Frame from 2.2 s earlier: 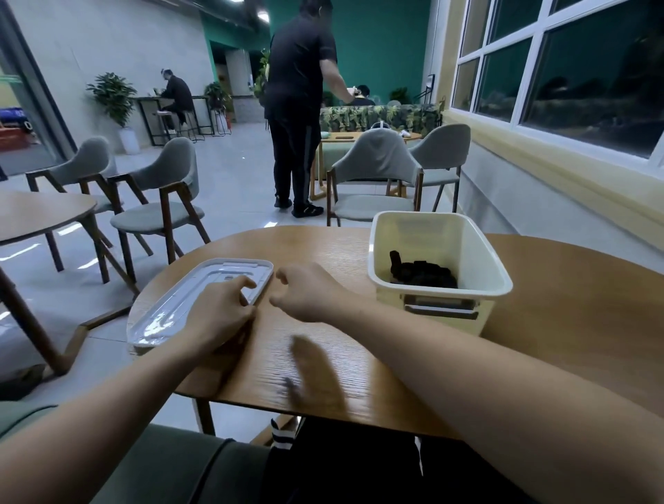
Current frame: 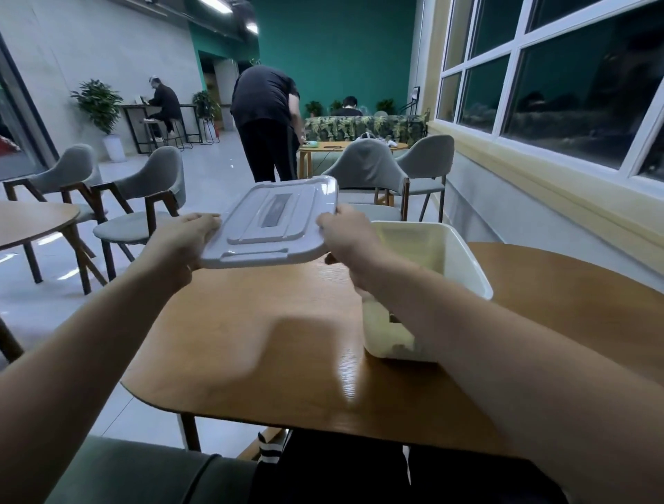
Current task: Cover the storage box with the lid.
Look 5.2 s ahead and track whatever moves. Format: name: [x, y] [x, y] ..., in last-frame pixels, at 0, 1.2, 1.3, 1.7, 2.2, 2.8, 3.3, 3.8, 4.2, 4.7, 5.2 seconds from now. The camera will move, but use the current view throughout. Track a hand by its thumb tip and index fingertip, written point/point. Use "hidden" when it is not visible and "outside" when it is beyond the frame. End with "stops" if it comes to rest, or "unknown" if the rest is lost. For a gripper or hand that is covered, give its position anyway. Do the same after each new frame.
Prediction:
white plastic lid with gray handle: [274, 219] [417, 255] [417, 256] [416, 257] [411, 258] [421, 262] [411, 262] [411, 263] [412, 262] [413, 258] [408, 231]
cream storage box marked A: [423, 291] [423, 291] [423, 291] [436, 315] [426, 315] [447, 302] [429, 316] [425, 317] [428, 317] [437, 314] [423, 276]
left hand: [220, 214]/[223, 215] [367, 248]/[373, 255] [367, 250]/[372, 258] [364, 252]/[362, 252] [366, 237]/[369, 237] [401, 228]/[395, 226] [350, 239]/[327, 240] [346, 258]/[349, 262] [351, 251]/[358, 247] [380, 274]/[358, 249] [383, 239]/[363, 226]
right hand: [324, 219]/[317, 218] [469, 252]/[471, 242] [470, 253]/[471, 243] [474, 255]/[474, 267] [429, 283]/[436, 309] [374, 286]/[369, 321] [481, 240]/[494, 226] [478, 258]/[473, 266] [482, 258]/[474, 261] [473, 265]/[486, 244] [456, 237]/[471, 223]

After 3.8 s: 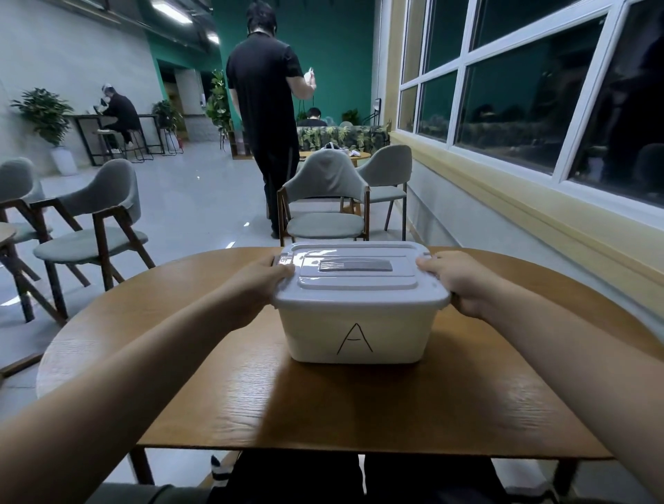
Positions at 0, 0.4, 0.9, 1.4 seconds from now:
white plastic lid with gray handle: [357, 271] [357, 271] [355, 267] [355, 240]
cream storage box marked A: [357, 325] [357, 325] [358, 323] [357, 285]
left hand: [293, 270]/[298, 273] [297, 263]/[304, 258] [320, 284]/[304, 261] [328, 249]/[311, 237]
right hand: [419, 263]/[416, 271] [422, 263]/[416, 266] [410, 271]/[426, 250] [399, 244]/[414, 230]

